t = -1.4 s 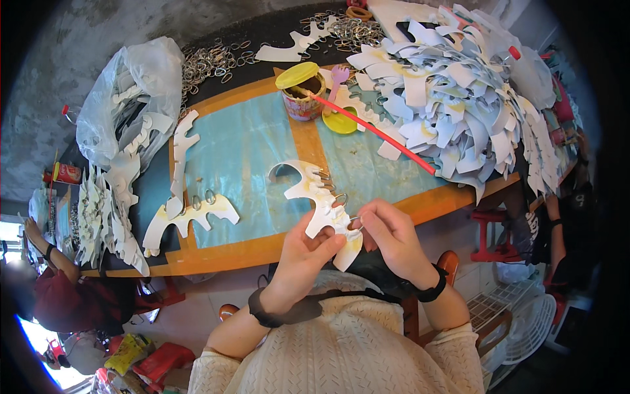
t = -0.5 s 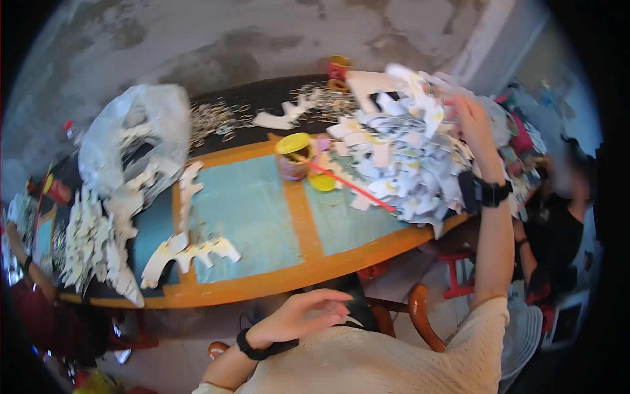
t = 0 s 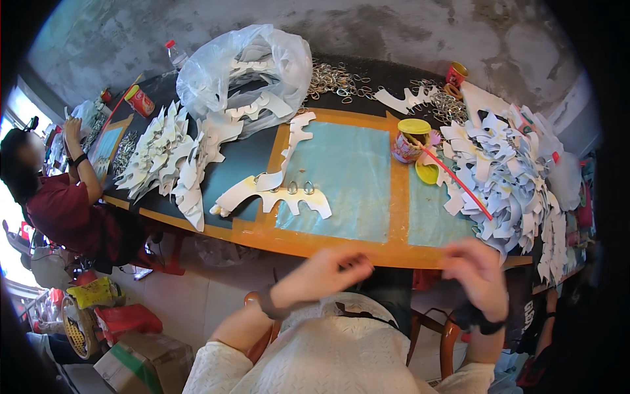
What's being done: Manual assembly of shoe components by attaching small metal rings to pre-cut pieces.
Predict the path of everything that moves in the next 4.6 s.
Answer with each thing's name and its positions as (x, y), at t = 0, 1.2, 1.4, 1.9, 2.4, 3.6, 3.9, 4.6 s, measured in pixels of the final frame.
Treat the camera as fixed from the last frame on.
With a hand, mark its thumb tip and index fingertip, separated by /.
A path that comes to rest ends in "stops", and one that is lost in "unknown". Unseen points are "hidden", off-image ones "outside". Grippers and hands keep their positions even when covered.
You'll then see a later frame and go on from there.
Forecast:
white notched shoe piece with metal rings: (276, 195) (361, 231) (381, 237) (384, 235) (389, 230) (388, 228) (393, 228) (397, 227)
left hand: (365, 267)/(369, 251) (295, 225)/(295, 200) (318, 245)/(323, 225) (370, 192)/(379, 187) (399, 208)/(405, 211) (398, 198)/(397, 197) (403, 200)/(402, 190) (405, 203)/(409, 173)
right hand: (457, 257)/(448, 248) (414, 228)/(412, 226) (428, 224)/(425, 221) (424, 215)/(422, 211) (417, 203)/(415, 197) (423, 200)/(417, 197) (422, 205)/(416, 200) (423, 199)/(421, 202)

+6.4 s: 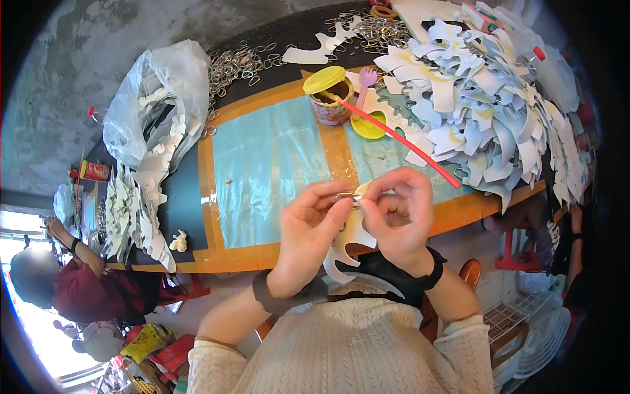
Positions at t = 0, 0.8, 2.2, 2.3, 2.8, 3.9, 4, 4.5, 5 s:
left hand: (346, 202)/(349, 182) (356, 219)/(364, 185) (347, 219)/(342, 178) (347, 219)/(342, 178) (351, 214)/(344, 182) (346, 208)/(344, 188) (347, 209)/(346, 199) (348, 216)/(345, 207) (354, 206)/(356, 205)
right hand: (360, 205)/(380, 178) (370, 210)/(390, 168) (369, 222)/(372, 184) (369, 222)/(371, 184) (367, 213)/(376, 171) (377, 189)/(373, 156) (378, 188)/(372, 156) (363, 218)/(348, 198) (371, 209)/(371, 186)

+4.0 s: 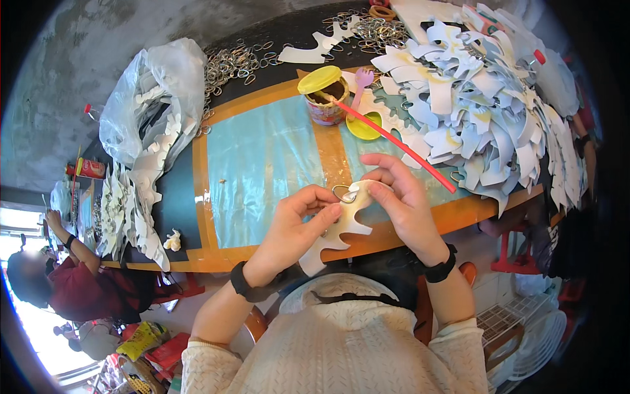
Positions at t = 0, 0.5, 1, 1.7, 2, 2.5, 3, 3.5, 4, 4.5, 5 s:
white notched shoe piece with metal rings: (344, 221) (344, 227) (345, 234) (351, 233) (354, 230) (348, 240) (354, 228) (351, 232) (355, 238) (355, 237) (353, 243)
left hand: (339, 210)/(339, 201) (340, 217)/(338, 209) (346, 208)/(349, 207) (348, 212)/(349, 207) (350, 213)/(350, 208) (348, 211)/(348, 210) (349, 214)/(352, 206) (348, 206)/(349, 207) (356, 207)/(356, 208) (363, 200)/(366, 204) (362, 206)/(358, 169)
right hand: (371, 190)/(366, 158) (355, 220)/(339, 200) (363, 211)/(363, 188) (363, 224)/(354, 186) (372, 215)/(352, 193) (363, 222)/(356, 183) (366, 219)/(349, 186) (366, 216)/(362, 201) (368, 216)/(374, 213) (370, 217)/(372, 212) (374, 234)/(365, 216)

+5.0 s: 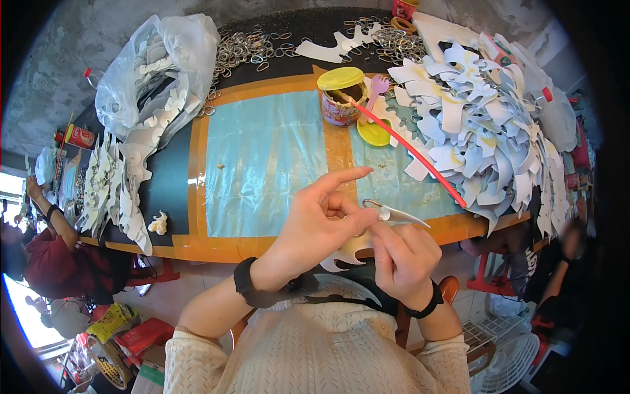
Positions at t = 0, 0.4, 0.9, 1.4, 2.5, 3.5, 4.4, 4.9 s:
white notched shoe piece with metal rings: (354, 245) (353, 224) (369, 232) (343, 223) (338, 216) (356, 210) (353, 210) (350, 209)
left hand: (370, 210)/(368, 173) (360, 201)/(350, 164) (362, 231)/(348, 162) (336, 218)/(320, 165) (312, 234)/(311, 224) (309, 225)/(308, 225) (307, 226)/(306, 224) (309, 225)/(305, 218)
right hand: (375, 239)/(370, 220) (382, 246)/(387, 225) (380, 211)/(383, 180) (362, 246)/(357, 196) (335, 220)/(326, 202) (330, 219)/(325, 207) (334, 221)/(322, 220) (331, 212)/(323, 195)

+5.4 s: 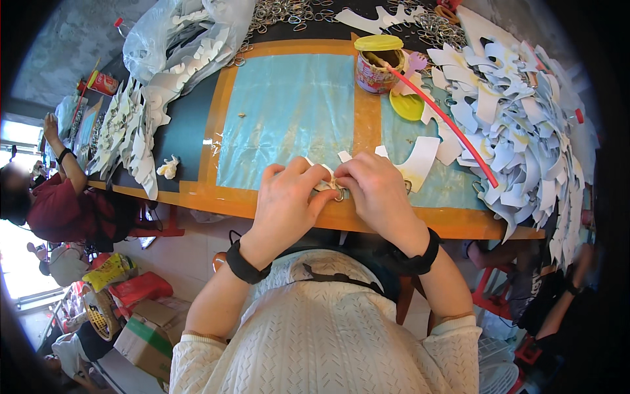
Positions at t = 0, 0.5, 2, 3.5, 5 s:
left hand: (330, 191)/(324, 183) (324, 182)/(322, 179) (319, 175)/(318, 172) (316, 209)/(330, 178) (315, 224)/(331, 200)
right hand: (344, 180)/(344, 175) (343, 178)/(348, 177) (344, 171)/(345, 171) (374, 177)/(353, 165) (325, 176)/(324, 171)

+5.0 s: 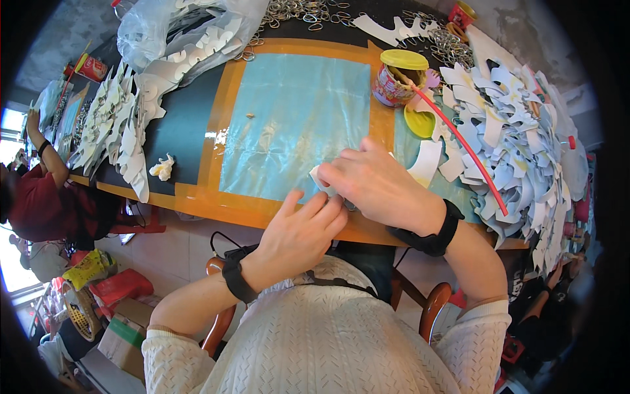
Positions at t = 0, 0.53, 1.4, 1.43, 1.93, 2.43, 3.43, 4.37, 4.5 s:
white notched shoe piece with metal rings: (379, 183) (381, 185) (380, 185) (380, 185) (379, 186) (379, 184) (379, 181) (376, 165) (377, 172)
left hand: (322, 234)/(340, 211) (322, 235)/(337, 212) (329, 227)/(340, 200) (327, 228)/(339, 201) (329, 230)/(344, 204) (324, 228)/(337, 213) (316, 241)/(330, 221) (353, 189)/(342, 177) (356, 199)/(349, 187)
right hand: (338, 188)/(337, 182) (347, 189)/(339, 174) (351, 186)/(341, 166) (351, 186)/(342, 166) (349, 186)/(344, 168) (365, 209)/(352, 184) (356, 227)/(349, 197) (382, 227)/(379, 210) (373, 224)/(368, 216)

